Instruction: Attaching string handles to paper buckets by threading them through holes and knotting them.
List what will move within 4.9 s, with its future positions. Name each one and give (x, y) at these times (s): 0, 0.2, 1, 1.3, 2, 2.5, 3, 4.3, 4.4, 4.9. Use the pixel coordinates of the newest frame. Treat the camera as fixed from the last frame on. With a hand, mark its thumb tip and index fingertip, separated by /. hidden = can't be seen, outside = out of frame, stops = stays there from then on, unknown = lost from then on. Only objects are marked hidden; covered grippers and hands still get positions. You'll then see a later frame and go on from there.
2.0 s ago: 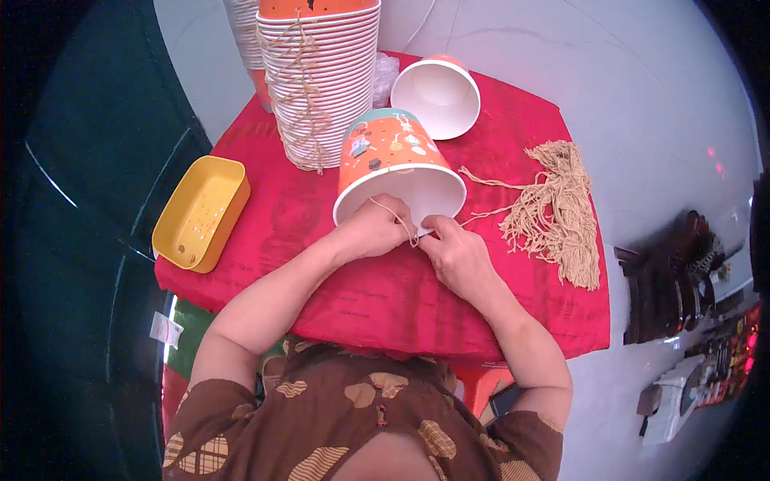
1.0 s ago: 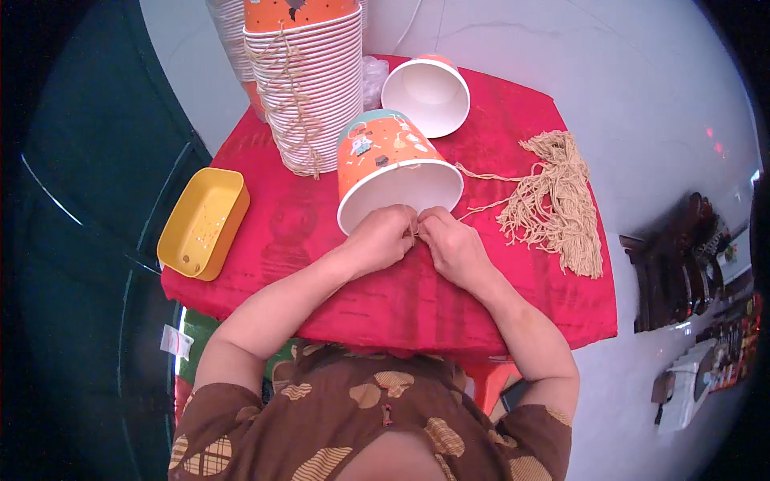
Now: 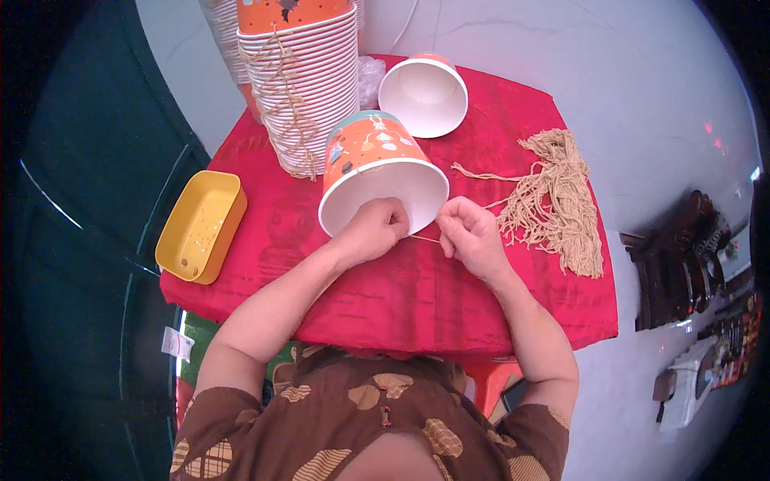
tan twine string handle: (423, 238) (402, 235) (419, 232) (399, 264) (397, 258) (395, 254) (391, 250) (401, 234) stops
right hand: (440, 220)/(438, 224) (421, 258)/(421, 260) (457, 227)/(446, 239) (435, 229)/(435, 243) (415, 238)/(420, 234) (415, 236)/(420, 228) (409, 240)/(415, 231) (412, 233)/(418, 228) stops

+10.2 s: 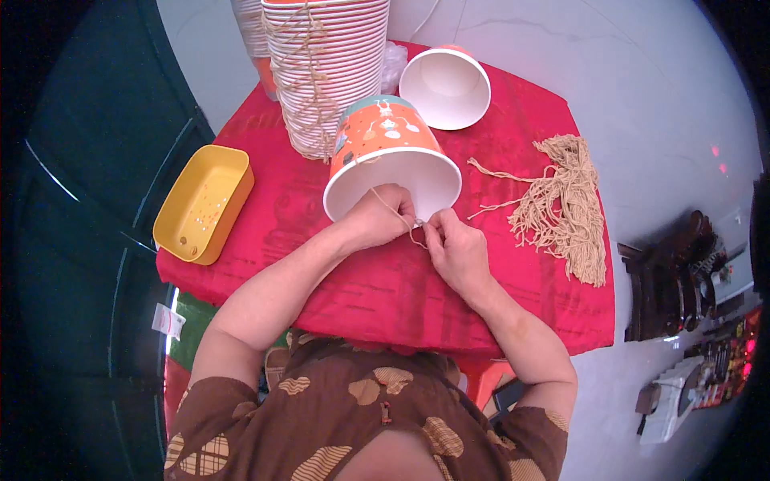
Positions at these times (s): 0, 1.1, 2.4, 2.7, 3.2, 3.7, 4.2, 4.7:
right hand: (426, 228)/(436, 224) (424, 223)/(432, 220) (422, 229)/(423, 222) (422, 224)/(422, 219) (424, 225)/(423, 223) (436, 237)/(431, 230) stops

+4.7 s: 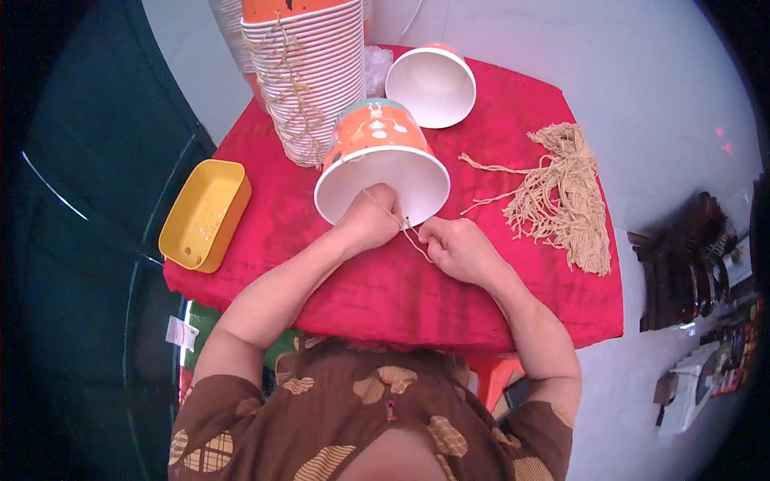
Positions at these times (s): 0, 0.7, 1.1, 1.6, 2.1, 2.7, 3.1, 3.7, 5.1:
orange patterned paper bucket: (380, 158) (407, 150) (424, 157) (384, 174) (382, 204) (350, 196) (350, 223) (375, 209) (341, 220)
tan twine string handle: (404, 232) (432, 250) (427, 246) (391, 278) (362, 305) (345, 297) (326, 333) hidden (364, 305)
left hand: (394, 213)/(389, 216) (410, 242)/(423, 222) (364, 208)/(354, 176) (340, 207)/(344, 164) (339, 227)/(348, 189) (316, 240)/(309, 193) (286, 282)/(308, 199) (283, 296)/(309, 193) (285, 249)/(297, 188)
right hand: (434, 239)/(429, 235) (459, 180)/(453, 192) (496, 171)/(490, 161) (477, 196)/(475, 178) (355, 313)/(361, 271) (351, 296)/(359, 290) (397, 316)/(370, 286) (338, 270)/(333, 254) (362, 314)/(359, 313)

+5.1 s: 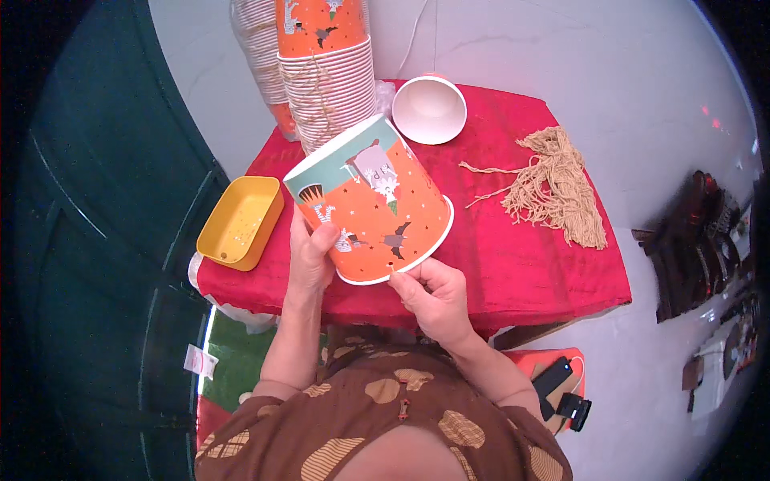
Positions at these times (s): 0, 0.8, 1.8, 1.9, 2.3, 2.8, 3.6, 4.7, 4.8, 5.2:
orange patterned paper bucket: (371, 202) (367, 203) outside outside outside outside outside outside stops
tan twine string handle: (392, 273) (375, 289) (233, 62) (239, 50) (284, 5) (313, 14) (312, 32) (313, 37) stops
left hand: (328, 221)/(331, 185) (368, 230)/(302, 189) outside outside outside outside outside outside stops
right hand: (391, 280)/(388, 282) (371, 293)/(370, 285) (485, 280)/(477, 284) (485, 280)/(478, 285) (489, 274)/(479, 283) (484, 280)/(478, 285) stops

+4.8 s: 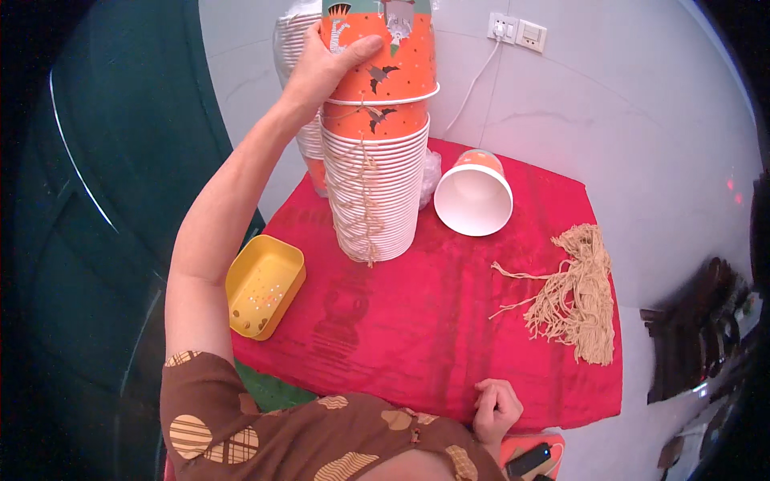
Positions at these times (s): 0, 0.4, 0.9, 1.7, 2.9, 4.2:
orange patterned paper bucket: (379, 49) (377, 51) (379, 52) (379, 55) (377, 66) (374, 81)
tan twine string handle: (363, 106) (359, 107) (358, 108) (357, 110) (356, 121) (357, 138)
left hand: (376, 39)/(355, 27) (373, 42)/(356, 28) (370, 44)/(352, 28) (371, 46)/(350, 29) (378, 62)/(343, 33) (380, 81)/(341, 48)

